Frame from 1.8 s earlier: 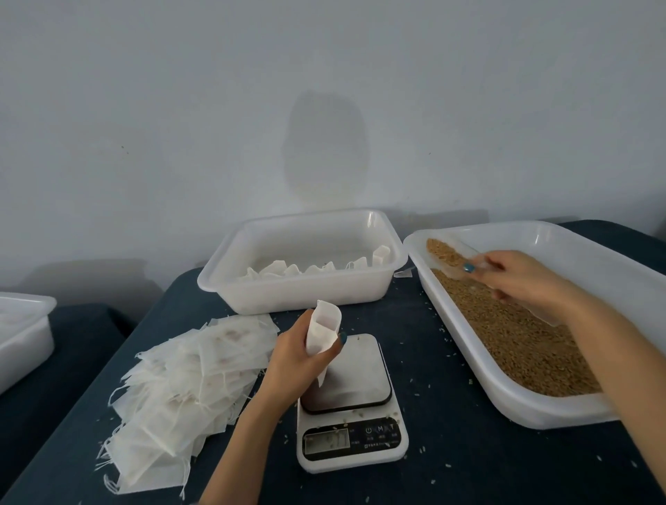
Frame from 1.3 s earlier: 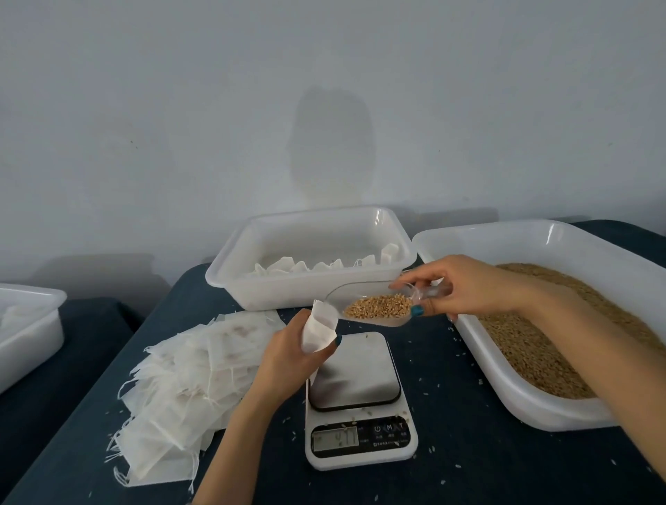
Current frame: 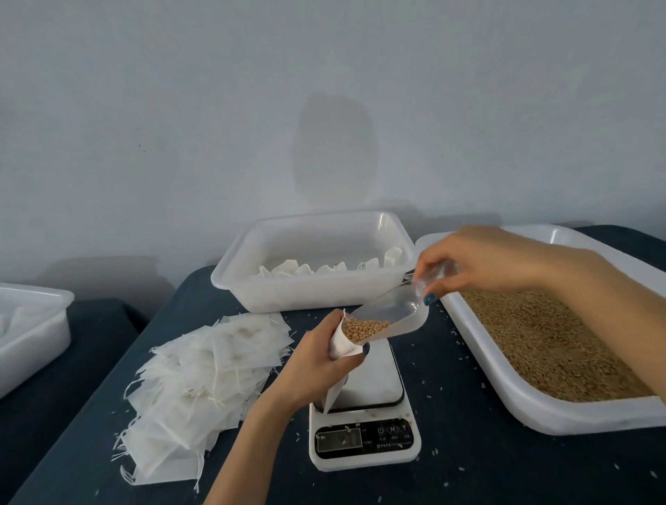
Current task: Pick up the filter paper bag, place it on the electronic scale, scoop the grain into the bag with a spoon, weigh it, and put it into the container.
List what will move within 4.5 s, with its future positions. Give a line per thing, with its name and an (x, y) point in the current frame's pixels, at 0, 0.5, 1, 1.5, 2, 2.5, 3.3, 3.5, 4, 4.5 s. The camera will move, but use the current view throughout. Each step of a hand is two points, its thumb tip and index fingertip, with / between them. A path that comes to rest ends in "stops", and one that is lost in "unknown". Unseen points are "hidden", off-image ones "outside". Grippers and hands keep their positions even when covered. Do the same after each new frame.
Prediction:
clear plastic scoop: (410, 298) (442, 284) (512, 318) stops
white filter paper bag: (339, 359) (334, 347) (357, 349) (344, 348) (345, 350) (347, 347) (330, 268) stops
white filter paper bag: hidden hidden hidden hidden hidden hidden hidden hidden (258, 337) (274, 325)
left hand: (367, 348)/(359, 335) (348, 312)/(347, 331) (357, 316)/(375, 317) (314, 315)/(319, 308) (309, 320)/(318, 317) (324, 321)/(334, 318) (327, 255)/(316, 278) (265, 245)/(276, 254) (252, 325)/(243, 321) (258, 303)/(255, 304)
right hand: (418, 301)/(414, 288) (454, 286)/(446, 286) (503, 322)/(536, 324) (382, 331)/(387, 330) (406, 343)/(411, 343) (404, 344)/(409, 344) (402, 349)/(406, 348) stops

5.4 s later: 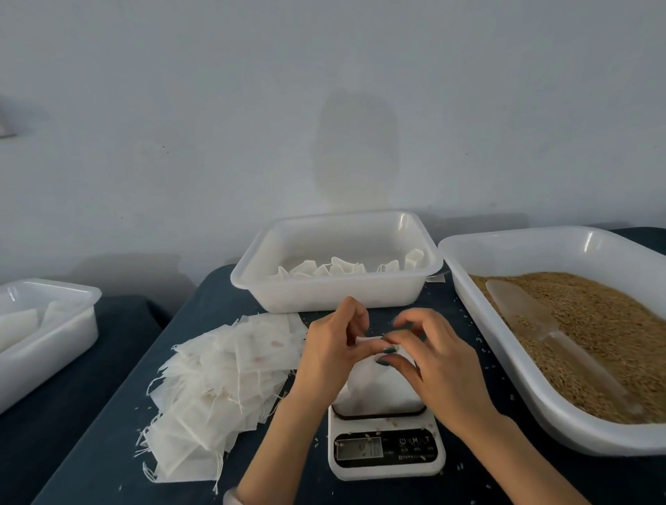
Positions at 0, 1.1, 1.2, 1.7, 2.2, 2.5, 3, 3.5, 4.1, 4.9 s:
clear plastic scoop: (547, 328) (547, 328) (547, 328) (547, 328) (547, 328) (547, 328) (547, 328) (538, 325) (528, 315) (544, 295)
white filter paper bag: (369, 362) (379, 345) (382, 344) (378, 347) (375, 351) (375, 358) (357, 344) (344, 336) (326, 330) (355, 351)
left hand: (393, 339)/(364, 329) (410, 358)/(391, 319) (409, 363)/(399, 324) (395, 355)/(382, 334) (398, 365)/(385, 341) (393, 370)/(387, 350) (379, 352)/(355, 347) (374, 341)/(360, 339) (333, 309)/(355, 326) (382, 362)/(364, 342)
right hand: (382, 355)/(390, 338) (396, 335)/(402, 330) (400, 330)/(403, 326) (386, 357)/(389, 348) (388, 366)/(390, 358) (381, 392)/(380, 376) (509, 280)/(530, 288) (531, 324)/(548, 329) (538, 324)/(529, 325) (539, 304)/(547, 321)

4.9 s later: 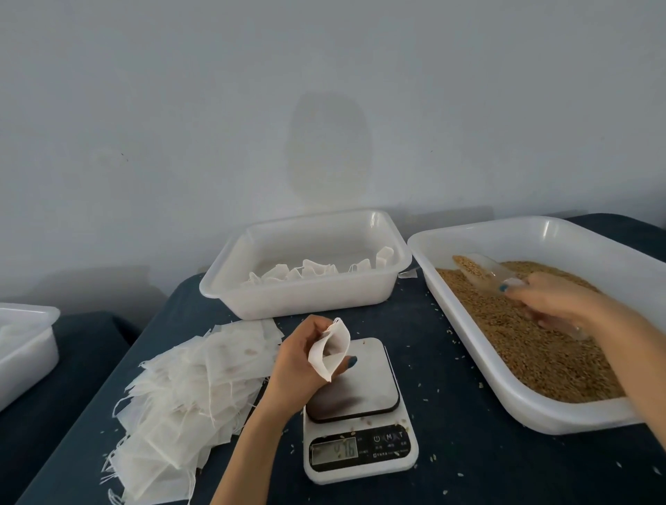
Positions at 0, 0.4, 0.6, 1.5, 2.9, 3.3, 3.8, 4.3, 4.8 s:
clear plastic scoop: (506, 284) (470, 275) (447, 273) (402, 293) (464, 265) (505, 315) stops
white filter paper bag: (328, 353) (330, 330) (327, 331) (341, 351) (359, 335) (339, 357) stops
left hand: (355, 361)/(335, 343) (344, 336)/(336, 324) (342, 335)/(335, 325) (368, 354)/(350, 327) (361, 308)/(368, 304) (327, 320)/(336, 328) (293, 318)/(310, 322) (297, 321)/(309, 329) (313, 325)/(315, 320)
right hand: (502, 293)/(510, 309) (477, 285)/(472, 288) (458, 286)/(445, 281) (414, 282)/(395, 273) (472, 272)/(467, 269) (506, 311)/(529, 322) (381, 333)/(391, 335) (401, 343)/(409, 347) (400, 341)/(408, 346)

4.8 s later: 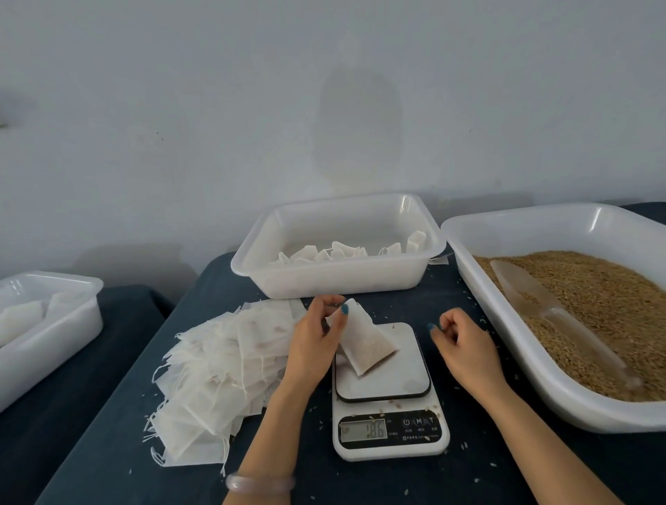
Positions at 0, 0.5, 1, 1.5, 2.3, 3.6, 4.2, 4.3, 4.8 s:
white filter paper bag: (364, 338) (371, 259) (361, 252) stops
white filter paper bag: hidden hidden hidden hidden (258, 346) (370, 308) (389, 295) (389, 292) (399, 303)
left hand: (343, 307)/(345, 303) (346, 241)/(364, 239) (376, 244)/(363, 261) (275, 304)/(281, 296) (256, 334)/(247, 331) (376, 283)/(364, 305) (389, 298)/(393, 292) (390, 300)/(400, 289) (386, 306)/(396, 295)
right hand: (430, 329)/(440, 333) (429, 330)/(439, 335) (429, 334)/(437, 338) (426, 334)/(435, 338) (426, 335)/(434, 339) (371, 330)/(379, 314) (389, 311)/(394, 302) (390, 309)/(394, 303) (407, 310)/(415, 305)

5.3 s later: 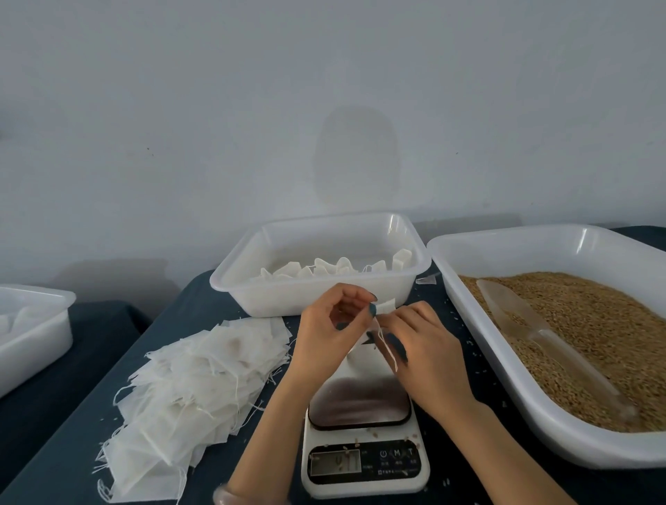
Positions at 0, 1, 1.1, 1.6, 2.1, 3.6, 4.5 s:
clear plastic scoop: (535, 329) (535, 329) (535, 329) (535, 329) (535, 329) (540, 299) (503, 264)
white filter paper bag: (375, 321) (362, 328) (364, 330) (362, 333) (358, 332) (355, 333) (352, 328)
left hand: (370, 310)/(372, 301) (370, 346)/(366, 319) (372, 351)/(372, 318) (371, 346)/(372, 332) (367, 342)/(360, 332) (366, 342)/(352, 335) (368, 334)/(356, 327)
right hand: (375, 339)/(378, 324) (361, 342)/(371, 329) (357, 345)/(371, 333) (366, 345)/(363, 333) (372, 346)/(371, 329) (556, 318)/(548, 302) (499, 269)/(502, 285)

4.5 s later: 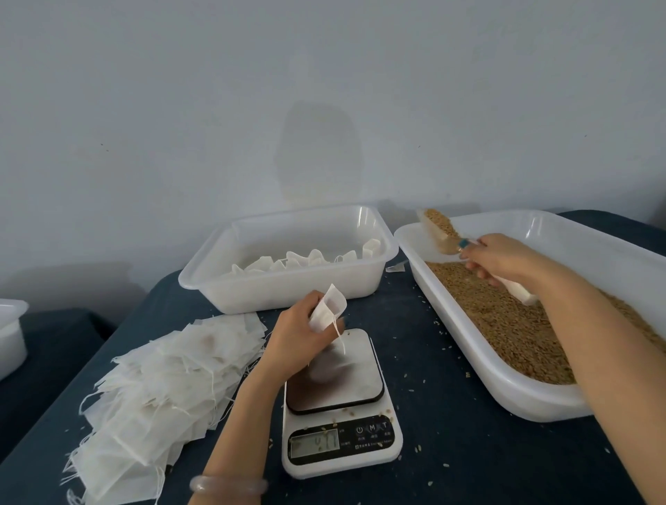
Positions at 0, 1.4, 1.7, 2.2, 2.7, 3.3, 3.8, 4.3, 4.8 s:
clear plastic scoop: (462, 247) (382, 271) (383, 265) (389, 257) (389, 257) (395, 261) (456, 243) (485, 305) (486, 305)
white filter paper bag: (326, 315) (328, 334) (329, 333) (328, 333) (327, 333) (324, 337) (332, 338) (326, 340) (320, 338)
left hand: (342, 321)/(330, 314) (355, 328)/(341, 310) (355, 327)/(342, 305) (353, 320)/(341, 302) (352, 319)/(341, 302) (346, 312)/(339, 303) (333, 299)/(344, 303) (315, 290)/(319, 287) (280, 285)/(282, 285)
right hand: (459, 252)/(463, 266) (393, 264)/(375, 250) (395, 262)/(377, 244) (401, 250)/(386, 234) (399, 249)/(386, 236) (409, 252)/(395, 246) (461, 245)/(462, 246) (482, 297)/(501, 294) (348, 289)/(359, 296)

